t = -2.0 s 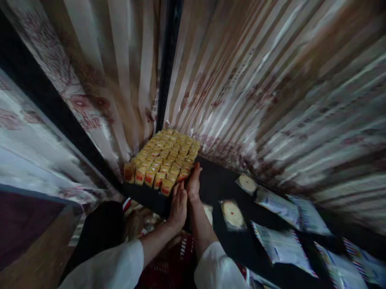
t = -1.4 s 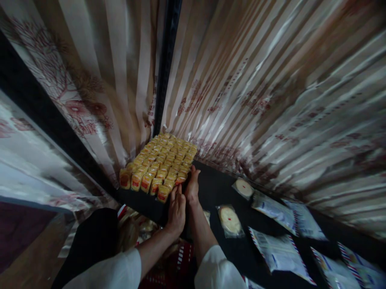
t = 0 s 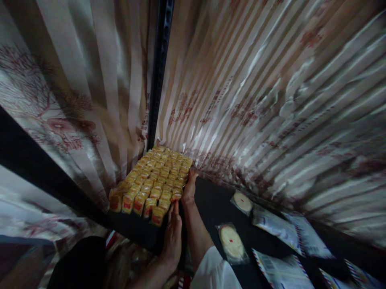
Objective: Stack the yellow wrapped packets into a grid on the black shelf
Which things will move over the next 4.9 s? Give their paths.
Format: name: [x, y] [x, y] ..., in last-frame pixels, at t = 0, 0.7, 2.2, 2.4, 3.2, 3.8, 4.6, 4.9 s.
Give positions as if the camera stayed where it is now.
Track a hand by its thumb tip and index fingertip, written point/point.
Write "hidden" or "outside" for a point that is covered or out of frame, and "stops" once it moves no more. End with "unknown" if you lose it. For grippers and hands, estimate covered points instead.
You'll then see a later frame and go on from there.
yellow wrapped packet: [176, 196] [175, 195] [162, 214] stops
yellow wrapped packet: [157, 216] [157, 216] [157, 216] [157, 216] [155, 211] [154, 215] [159, 208] [159, 206]
left hand: [177, 214]/[174, 201] [175, 213]/[175, 200] [180, 239]/[184, 221] [158, 257]/[164, 231] [152, 237]/[160, 223] [155, 224]/[150, 213] [154, 217]/[158, 206] [154, 213]/[157, 206]
right hand: [196, 173]/[188, 166] [193, 168]/[186, 162] [196, 192]/[192, 183] [190, 199]/[189, 192] [165, 217]/[164, 207] stops

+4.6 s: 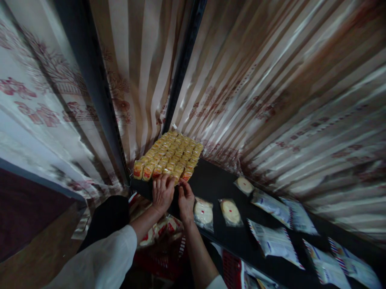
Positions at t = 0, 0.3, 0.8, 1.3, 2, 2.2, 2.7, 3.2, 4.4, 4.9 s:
right hand: [181, 187]/[180, 180] [181, 187]/[179, 180] [189, 157]/[185, 156] [185, 156]/[184, 156] [184, 153]/[183, 154] [192, 149]/[190, 148] [192, 150]/[189, 149] [190, 153]/[189, 154] [196, 149]/[194, 147] [196, 148]/[195, 146]

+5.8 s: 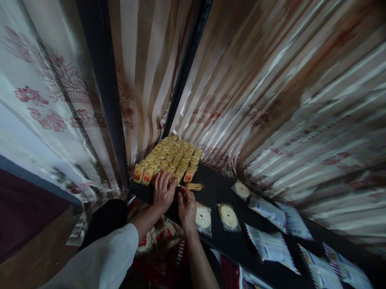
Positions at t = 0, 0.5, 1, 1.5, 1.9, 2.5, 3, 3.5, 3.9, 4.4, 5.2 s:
yellow wrapped packet: [176, 181] [175, 183] [176, 182] [174, 185] [172, 187] stops
left hand: [174, 186]/[177, 179] [169, 191]/[171, 180] [175, 191]/[178, 180] [170, 192]/[173, 181] [167, 194]/[169, 183] [161, 194]/[165, 184] [155, 190]/[162, 181] [152, 191]/[161, 181] [147, 193]/[155, 180] [153, 187]/[155, 175] [151, 189]/[163, 179]
right hand: [182, 193]/[181, 187] [178, 194]/[174, 188] [180, 195]/[177, 189] [175, 195]/[176, 190] [173, 192]/[176, 190] [183, 190]/[184, 184] [170, 151]/[171, 149] unknown

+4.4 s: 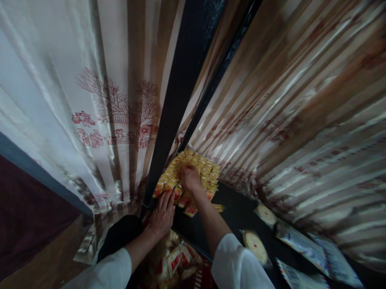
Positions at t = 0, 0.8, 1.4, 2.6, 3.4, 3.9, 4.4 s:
left hand: [172, 207]/[175, 194] [169, 209]/[183, 199] stops
right hand: [184, 171]/[182, 170] [195, 172]/[192, 171] [192, 173]/[193, 172] [191, 176]/[190, 172] [193, 170]/[193, 169] [193, 172]/[194, 171] [195, 169]/[197, 166]

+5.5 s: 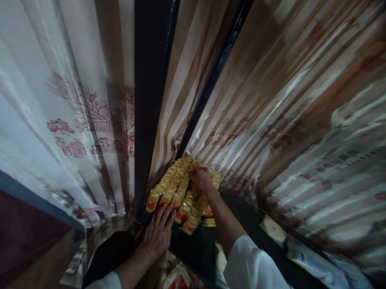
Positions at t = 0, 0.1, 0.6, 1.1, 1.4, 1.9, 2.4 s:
left hand: [168, 224]/[177, 211] [167, 225]/[177, 211] [167, 226]/[174, 211] [173, 230]/[181, 223] [178, 229]/[186, 220] [177, 228]/[186, 219] [177, 226]/[184, 216]
right hand: [192, 176]/[193, 167] [192, 176]/[192, 166] [186, 210]/[186, 200] [183, 206]/[184, 198] [192, 203]/[193, 193] [181, 204]/[191, 200] [185, 196]/[193, 195]

